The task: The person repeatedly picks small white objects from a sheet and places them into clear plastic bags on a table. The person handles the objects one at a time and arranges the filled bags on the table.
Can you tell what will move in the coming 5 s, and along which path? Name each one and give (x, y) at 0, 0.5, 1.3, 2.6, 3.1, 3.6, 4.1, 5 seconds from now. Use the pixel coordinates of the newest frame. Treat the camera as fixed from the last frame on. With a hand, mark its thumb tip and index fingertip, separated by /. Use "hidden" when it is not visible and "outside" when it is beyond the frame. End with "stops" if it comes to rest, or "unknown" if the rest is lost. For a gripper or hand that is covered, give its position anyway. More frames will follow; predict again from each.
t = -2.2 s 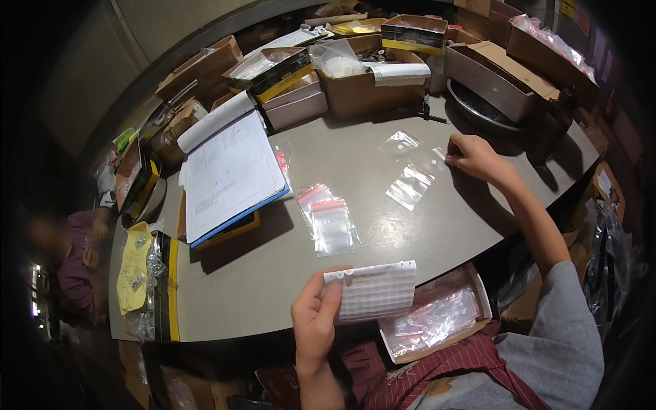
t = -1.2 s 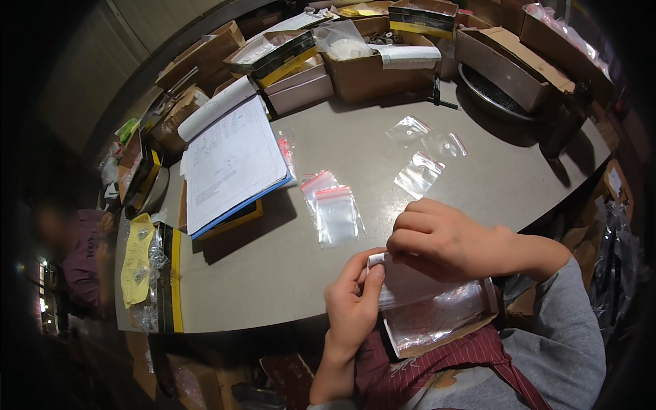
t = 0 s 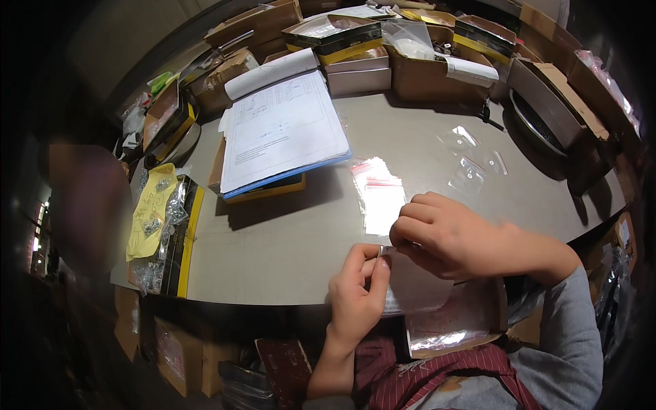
white sheet of round stickers: (415, 284) (420, 278) (416, 284) (444, 293) (443, 294) (436, 301) (434, 311) (425, 300)
clear zip bag with red seal: (384, 206) (386, 210) (419, 217) (499, 212) stops
clear zip bag with red seal: hidden hidden (386, 201) (406, 211) (419, 208) (443, 215) (459, 213) (459, 213)
left hand: (385, 260)/(381, 257) (388, 263)/(384, 258) (380, 265)/(379, 259) (415, 269)/(418, 257) (414, 272)/(416, 258) (400, 283)/(403, 271) (401, 294)/(402, 286) (385, 291)/(384, 281)
right hand: (421, 260)/(404, 241) (390, 197)/(395, 188) (443, 197)/(421, 184) (422, 205)/(429, 192) (436, 191)/(431, 183) (450, 198)/(456, 200) (471, 165)/(488, 181) (472, 284)/(468, 268)

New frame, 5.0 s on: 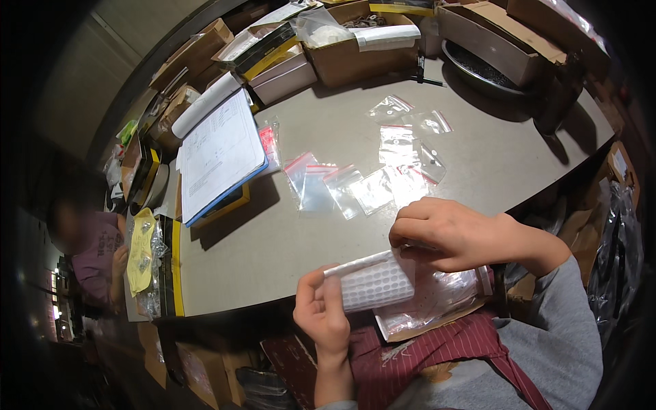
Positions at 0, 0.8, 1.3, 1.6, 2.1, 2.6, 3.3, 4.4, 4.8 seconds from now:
white sheet of round stickers: (371, 282) (348, 286) (329, 279) (328, 279) (327, 280) (336, 289) (365, 290) (388, 264) (389, 267)
left hand: (331, 279)/(330, 269) (305, 285)/(304, 276) (287, 281)/(287, 273) (286, 281)/(287, 274) (287, 282)/(287, 274) (294, 288)/(295, 280) (322, 286)/(320, 277) (352, 238)/(351, 232) (353, 242)/(350, 235)
right hand: (421, 258)/(409, 242) (402, 243)/(391, 233) (396, 164)/(392, 151) (358, 186)/(355, 178) (350, 182)/(356, 166) (343, 179)/(349, 182) (346, 189)/(340, 171) (348, 192)/(339, 189) (342, 198)/(357, 196)

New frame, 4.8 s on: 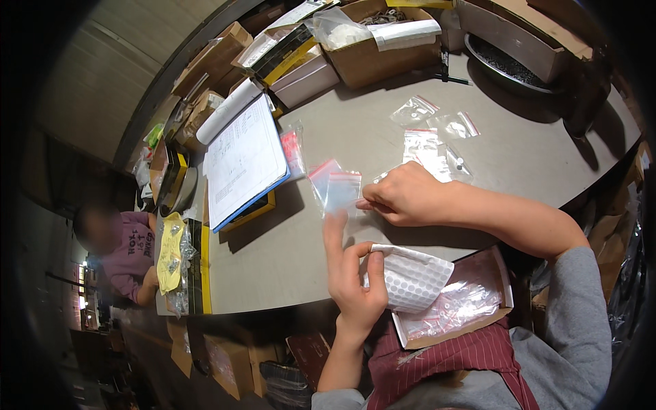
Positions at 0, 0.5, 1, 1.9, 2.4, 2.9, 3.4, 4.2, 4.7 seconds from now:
white sheet of round stickers: (409, 278) (411, 278) (371, 268) (377, 277) (368, 262) (382, 274) (397, 276) (369, 280) (372, 288)
clear zip bag with red seal: (373, 200) (376, 201) (374, 149) (352, 144) (352, 144) hidden hidden hidden hidden
left hand: (374, 252)/(372, 245) (376, 255)/(374, 247) (330, 274)/(327, 267) (352, 268)/(341, 261) (335, 264)/(339, 255) (353, 274)/(352, 260) (369, 271)/(369, 259) (336, 271)/(340, 260) (345, 271)/(344, 265)
right hand: (366, 207)/(380, 204) (378, 172)/(373, 161) (388, 181)/(378, 172) (371, 252)/(372, 236) (361, 179)/(356, 157) (427, 205)/(404, 192) (409, 246)/(399, 239) (414, 175)/(408, 167) (386, 265)/(366, 253)

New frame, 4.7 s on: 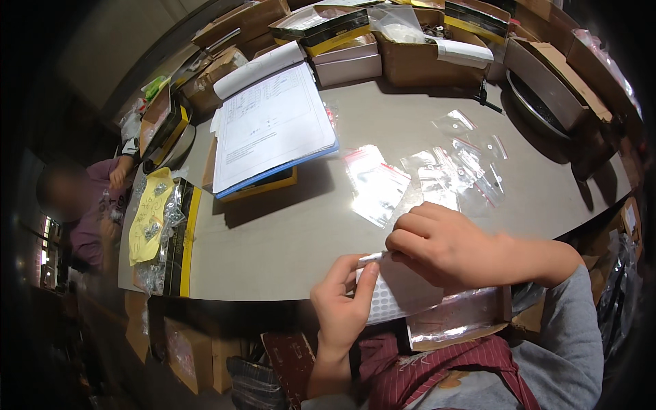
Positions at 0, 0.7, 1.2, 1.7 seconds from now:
white sheet of round stickers: (402, 287) (400, 277) (404, 278) (423, 311)
clear zip bag with red seal: (380, 195) (377, 195) (394, 218) (406, 224)
left hand: (372, 266)/(370, 260) (369, 261)/(368, 255) (374, 268)/(371, 260) (403, 296)/(400, 288)
right hand: (419, 264)/(406, 249) (388, 192)/(393, 178) (402, 195)/(399, 182) (426, 216)/(423, 205)

